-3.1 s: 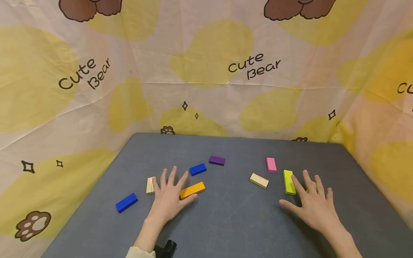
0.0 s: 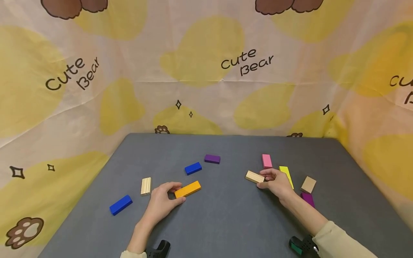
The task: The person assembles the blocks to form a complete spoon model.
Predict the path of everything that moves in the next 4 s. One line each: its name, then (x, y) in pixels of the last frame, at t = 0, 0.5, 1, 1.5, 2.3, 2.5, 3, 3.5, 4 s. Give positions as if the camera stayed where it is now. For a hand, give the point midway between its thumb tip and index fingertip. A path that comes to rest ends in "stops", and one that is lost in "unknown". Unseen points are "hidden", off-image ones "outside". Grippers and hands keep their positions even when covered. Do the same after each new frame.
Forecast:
orange block: (188, 189) (188, 190) (194, 187) (219, 190) (221, 192) (221, 191) (221, 191) (226, 192) (230, 194)
left hand: (180, 193) (180, 193) (186, 191) (211, 192) (215, 189) (216, 189) (218, 189) (225, 190) (229, 191)

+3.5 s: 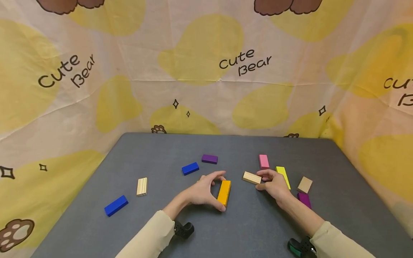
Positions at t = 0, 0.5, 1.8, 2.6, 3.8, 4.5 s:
striped light wooden block: (252, 178) (252, 178) (252, 178) (253, 177) (229, 177) (229, 177)
right hand: (253, 180) (253, 181) (253, 181) (253, 180) (229, 177) (228, 177)

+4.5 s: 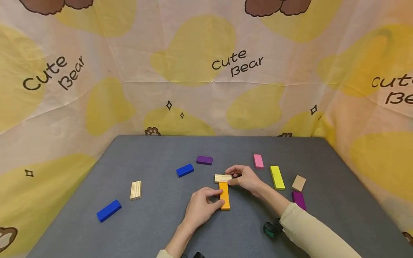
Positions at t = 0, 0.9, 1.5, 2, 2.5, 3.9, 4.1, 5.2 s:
bright purple block: (299, 200) (299, 200) (299, 200) (299, 200) hidden (297, 201) (297, 202) (231, 223)
right hand: (223, 178) (223, 178) (223, 177) (236, 175) (258, 181) (294, 202) (292, 203) (226, 225)

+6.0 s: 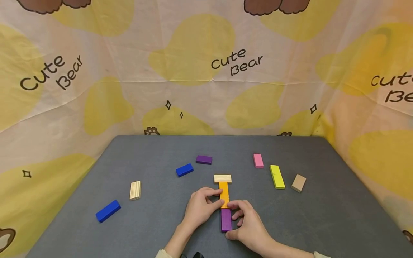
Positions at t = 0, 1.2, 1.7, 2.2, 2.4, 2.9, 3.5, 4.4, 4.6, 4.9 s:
right hand: (222, 223) (222, 224) (221, 224) (221, 224) (222, 224) (235, 204) (293, 180) (295, 186) stops

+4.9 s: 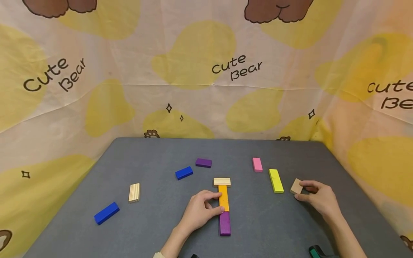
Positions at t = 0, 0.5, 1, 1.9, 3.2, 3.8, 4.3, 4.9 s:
plain tan wooden block: (297, 187) (297, 187) (300, 186) (298, 184) (237, 220) (226, 247) stops
right hand: (295, 191) (295, 191) (297, 190) (295, 187) (234, 224) (221, 247) (220, 251) (220, 251)

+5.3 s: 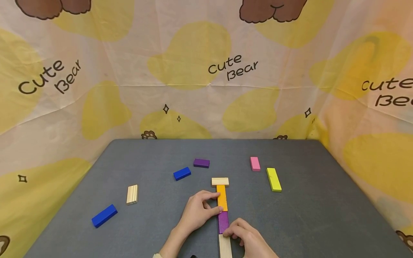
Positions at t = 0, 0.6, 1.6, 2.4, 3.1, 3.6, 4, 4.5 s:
right hand: (219, 251) (218, 251) (220, 218) (219, 217) (219, 219) (219, 219) (236, 202) (272, 181)

